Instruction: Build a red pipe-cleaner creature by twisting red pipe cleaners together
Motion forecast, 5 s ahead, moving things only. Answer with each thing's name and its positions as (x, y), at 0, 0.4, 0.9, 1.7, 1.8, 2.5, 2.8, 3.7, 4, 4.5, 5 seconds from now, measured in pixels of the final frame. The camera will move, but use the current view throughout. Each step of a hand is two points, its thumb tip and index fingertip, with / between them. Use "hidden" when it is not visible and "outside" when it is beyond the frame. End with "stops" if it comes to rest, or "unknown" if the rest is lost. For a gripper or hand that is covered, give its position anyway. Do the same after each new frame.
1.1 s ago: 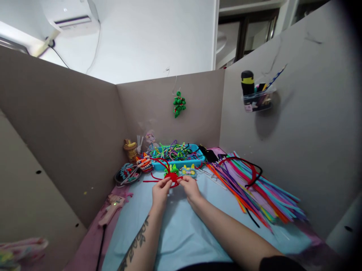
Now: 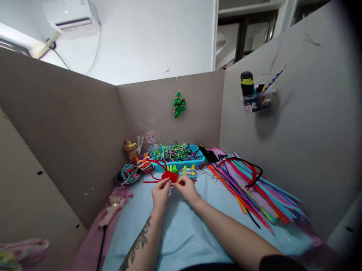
red pipe-cleaner creature: (170, 178) (168, 177) (171, 177) (172, 177) (173, 177) (170, 177) (170, 179) (174, 177) (175, 177) (173, 177) (175, 173)
left hand: (171, 181)/(170, 178) (169, 180)/(166, 178) (173, 181)/(168, 181) (174, 181)/(168, 183) (174, 181)/(168, 183) (170, 180)/(168, 175) (171, 181)/(169, 179) (172, 182)/(172, 177) (174, 182)/(173, 177) (172, 181)/(169, 175) (178, 185)/(177, 182)
right hand: (174, 184)/(178, 186) (176, 181)/(174, 185) (178, 178)/(178, 179) (178, 178)/(177, 181) (178, 178)/(178, 182) (174, 182)/(175, 181) (176, 182)/(176, 183) (177, 180)/(178, 183) (177, 177)/(179, 183) (177, 181)/(178, 183) (179, 178)/(181, 178)

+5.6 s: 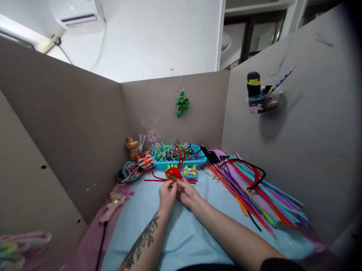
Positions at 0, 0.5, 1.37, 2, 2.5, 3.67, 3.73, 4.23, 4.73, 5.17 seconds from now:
left hand: (177, 183)/(178, 184) (177, 184)/(178, 188) (178, 183)/(179, 186) (173, 181)/(167, 178) (172, 178)/(165, 177) (174, 181)/(170, 179) (174, 181)/(170, 179) (173, 179)/(168, 179) (174, 180)/(170, 178) (175, 181)/(169, 176)
right hand: (177, 180)/(179, 179) (178, 181)/(179, 178) (178, 179)/(179, 177) (177, 181)/(180, 182) (178, 177)/(180, 180) (182, 174)/(184, 176) stops

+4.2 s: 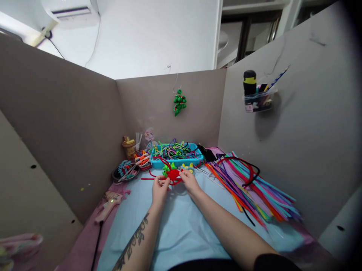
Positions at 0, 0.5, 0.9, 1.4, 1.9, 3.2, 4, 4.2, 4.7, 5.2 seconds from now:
red pipe-cleaner creature: (174, 175) (173, 177) (172, 177) (170, 180) (169, 181) (170, 178) (171, 183) stops
left hand: (170, 178)/(165, 178) (171, 178)/(167, 177) (171, 180)/(166, 174) (176, 187)/(170, 172) (173, 187)/(170, 173) (169, 181)/(171, 177) (169, 181)/(169, 183) stops

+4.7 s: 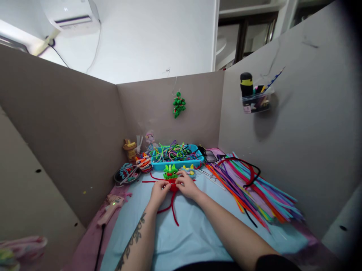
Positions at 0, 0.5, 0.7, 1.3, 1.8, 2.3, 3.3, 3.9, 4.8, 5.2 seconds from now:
left hand: (170, 184)/(171, 187) (169, 183)/(170, 187) (169, 183)/(170, 187) (169, 183)/(170, 182) (172, 184)/(174, 184) (171, 183)/(173, 182) (173, 185)/(174, 183) (173, 184)/(175, 183) (167, 181)/(168, 179) (172, 183)/(174, 184)

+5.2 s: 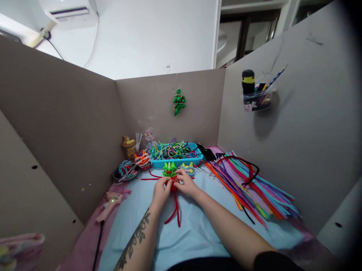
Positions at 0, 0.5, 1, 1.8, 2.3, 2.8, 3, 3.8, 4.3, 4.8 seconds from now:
red pipe-cleaner creature: (173, 185) (172, 187) (173, 188) (174, 185) (170, 183) (172, 176) (172, 177) (167, 173) (171, 175) (167, 174)
left hand: (171, 181)/(173, 181) (170, 179)/(171, 180) (171, 180)/(172, 181) (176, 184)/(173, 182) (171, 180)/(166, 178) (170, 182)/(167, 179) (173, 186)/(170, 176) (165, 177)/(164, 173) (171, 180)/(168, 172) (165, 176)/(159, 170)
right hand: (175, 183)/(175, 183) (175, 180)/(175, 182) (175, 181)/(175, 184) (178, 178)/(181, 181) (176, 180)/(177, 184) (178, 175)/(176, 169) (178, 174)/(176, 170) (178, 174)/(177, 173) (176, 174)/(174, 176) (173, 178)/(173, 178)

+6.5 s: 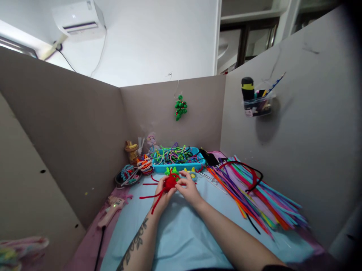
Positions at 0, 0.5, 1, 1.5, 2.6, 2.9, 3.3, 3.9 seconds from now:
red pipe-cleaner creature: (170, 182) (172, 183) (172, 186) (168, 186) (164, 190) (165, 191) (162, 190) (161, 191)
right hand: (177, 185)/(177, 187) (177, 184)/(177, 187) (178, 180)/(179, 186) (175, 183)/(176, 186) (169, 190)/(174, 196) (169, 189)/(173, 196) (167, 192)/(173, 198) (167, 195)/(169, 198)

